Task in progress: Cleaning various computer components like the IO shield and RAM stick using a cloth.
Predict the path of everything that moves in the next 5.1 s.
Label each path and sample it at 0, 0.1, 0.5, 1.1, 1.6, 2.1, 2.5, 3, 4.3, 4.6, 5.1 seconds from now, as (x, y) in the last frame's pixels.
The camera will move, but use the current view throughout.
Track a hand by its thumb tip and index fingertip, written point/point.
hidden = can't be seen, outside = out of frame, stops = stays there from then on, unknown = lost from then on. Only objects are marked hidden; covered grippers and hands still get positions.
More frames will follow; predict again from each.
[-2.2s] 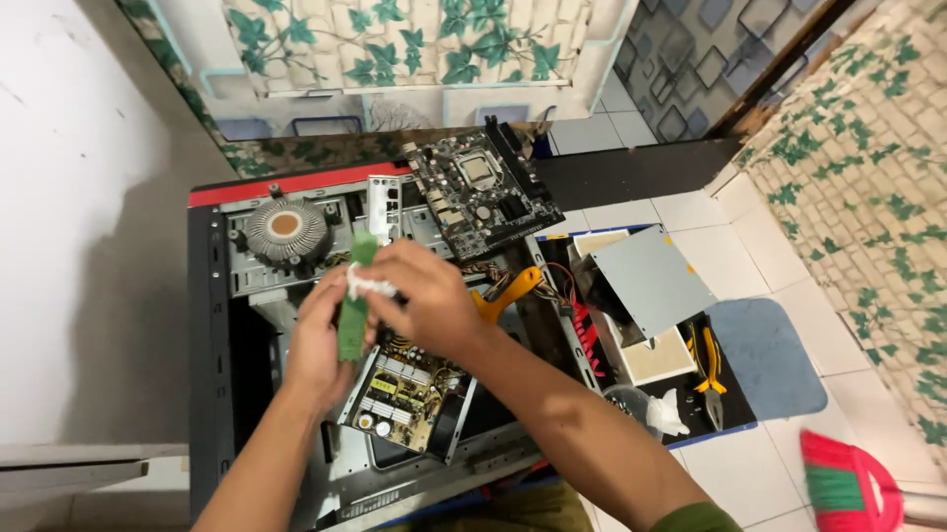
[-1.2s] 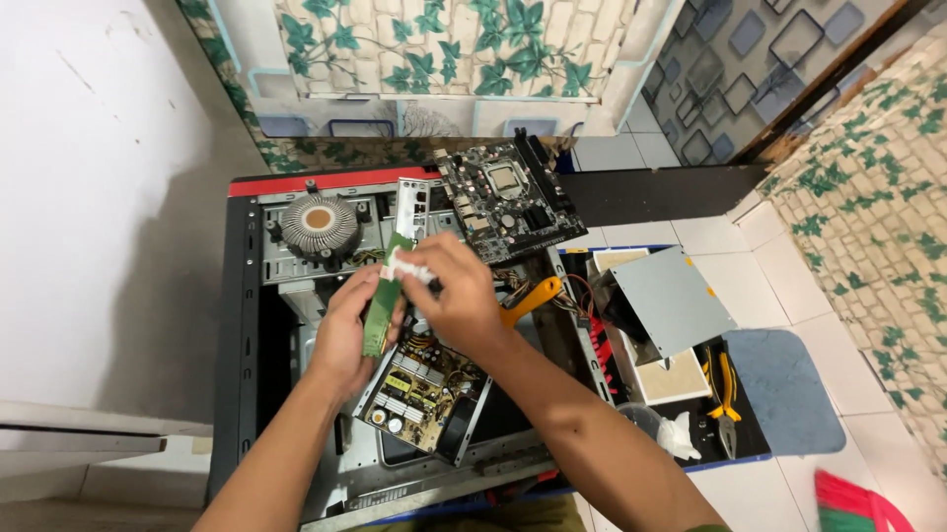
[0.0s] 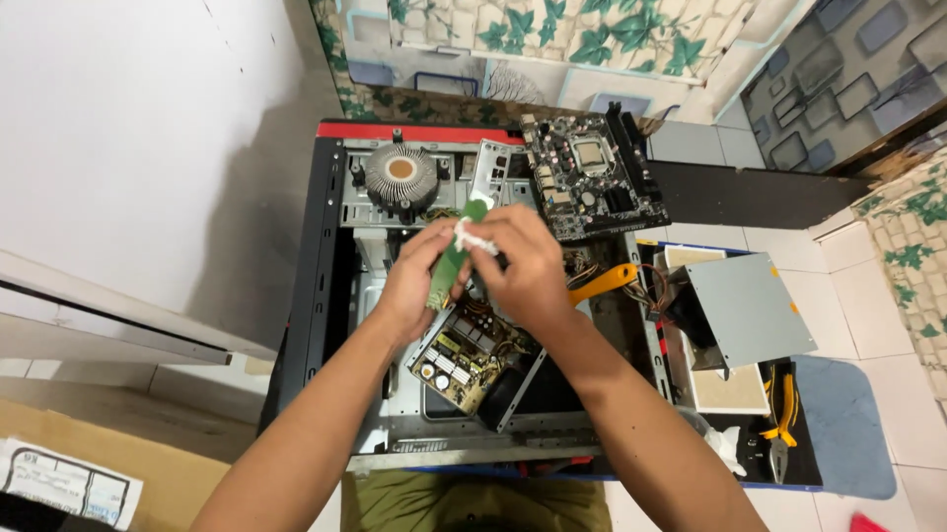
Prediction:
green RAM stick: (454, 256) (454, 251) (463, 253) (453, 255) (475, 249) (465, 249) (448, 239) (448, 236) (440, 241) (437, 230) (285, 207)
small white cleaning cloth: (472, 239) (464, 250) (482, 228) (469, 240) (549, 186) (492, 217) (463, 252) (461, 266) (468, 249) (454, 277) (477, 242)
left hand: (450, 233)/(475, 225) (447, 230)/(471, 221) (452, 235)/(481, 226) (448, 233)/(473, 220) (473, 246)/(482, 216) (461, 235)/(484, 227) (431, 221)/(468, 223) (432, 225)/(462, 228) (418, 231)/(454, 244) (419, 229)/(437, 245) (271, 228)/(286, 225)
right hand: (472, 236)/(466, 228) (463, 246)/(455, 236) (484, 227)/(479, 222) (470, 239)/(465, 232) (546, 187)/(542, 174) (492, 217)/(486, 204) (458, 249)/(446, 241) (455, 262)/(448, 259) (459, 247)/(453, 233) (441, 277)/(437, 272) (468, 245)/(466, 238)

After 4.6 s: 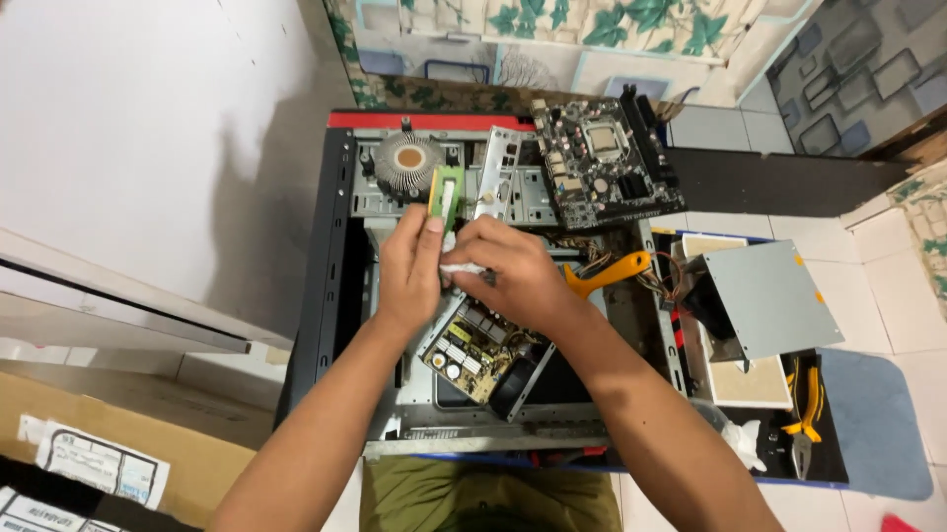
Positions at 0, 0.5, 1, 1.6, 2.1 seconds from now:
green RAM stick: (444, 222) (293, 200) (262, 369) (302, 380) (289, 367)
small white cleaning cloth: (460, 267) (483, 232) (498, 227) (500, 234) (567, 231)
left hand: (426, 221)/(445, 236) (280, 221)/(295, 218) (265, 376)/(279, 370) (303, 381)/(322, 375) (276, 365)/(302, 368)
right hand: (448, 268)/(444, 263) (474, 235)/(472, 229) (496, 228)/(504, 225) (502, 235)/(508, 234) (586, 240)/(579, 225)

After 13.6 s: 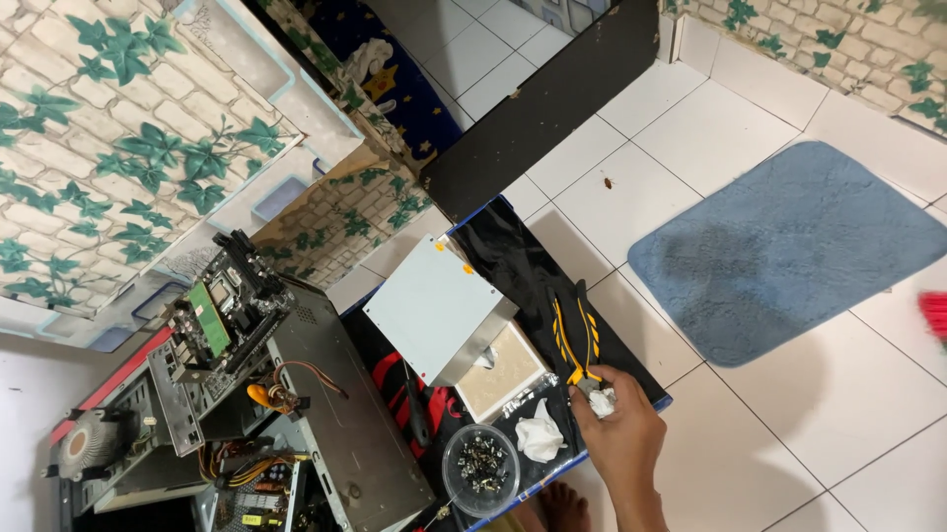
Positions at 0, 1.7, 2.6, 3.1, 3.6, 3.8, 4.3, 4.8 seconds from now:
small white cleaning cloth: (601, 402) (615, 380) (516, 389) (419, 397) (357, 490) (326, 524) outside outside
right hand: (576, 390)/(594, 371) (582, 376)/(606, 354) (639, 369)/(655, 331) (408, 414)/(429, 369) (359, 494)/(365, 477) outside/(332, 511) outside outside

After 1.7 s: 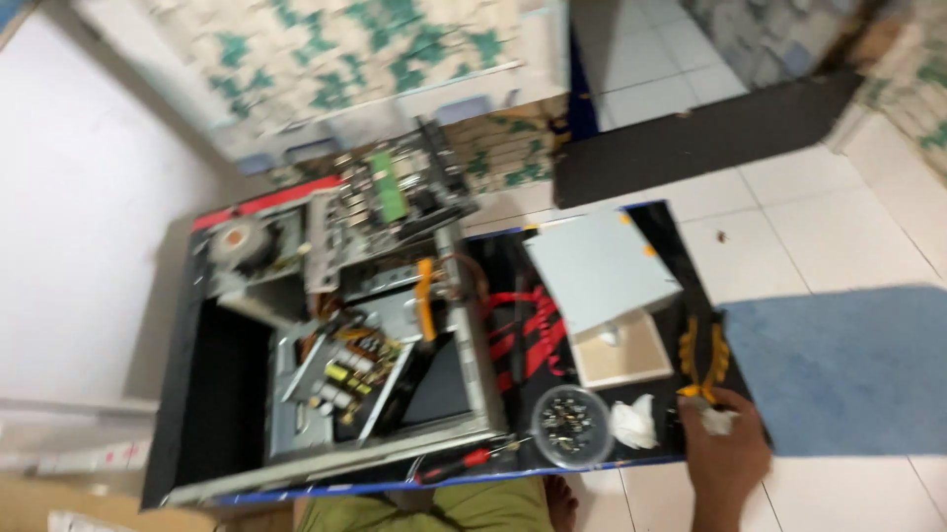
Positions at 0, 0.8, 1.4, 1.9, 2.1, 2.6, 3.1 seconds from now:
small white cleaning cloth: (718, 421) (659, 387) (603, 354) (503, 406) (463, 422) (409, 430) (407, 429)
right hand: (685, 403)/(716, 394) (753, 422)/(779, 396) (589, 363)/(627, 333) (511, 411)/(518, 398) (465, 432)/(474, 413) (409, 435)/(409, 420) (406, 434)/(408, 419)

